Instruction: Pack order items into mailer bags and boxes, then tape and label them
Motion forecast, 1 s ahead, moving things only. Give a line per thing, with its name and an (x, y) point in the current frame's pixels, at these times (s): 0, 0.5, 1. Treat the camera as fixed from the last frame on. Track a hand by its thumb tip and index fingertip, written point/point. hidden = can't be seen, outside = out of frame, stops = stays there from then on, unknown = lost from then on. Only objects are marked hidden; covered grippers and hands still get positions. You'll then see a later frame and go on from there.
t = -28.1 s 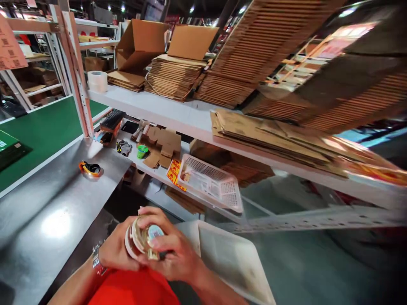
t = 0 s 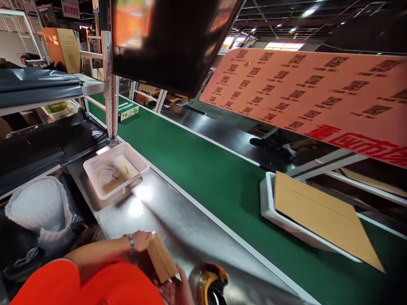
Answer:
small brown cardboard box: (162, 258) (173, 261) (173, 261)
left hand: (158, 237)/(157, 248) (122, 173)/(122, 178) unknown

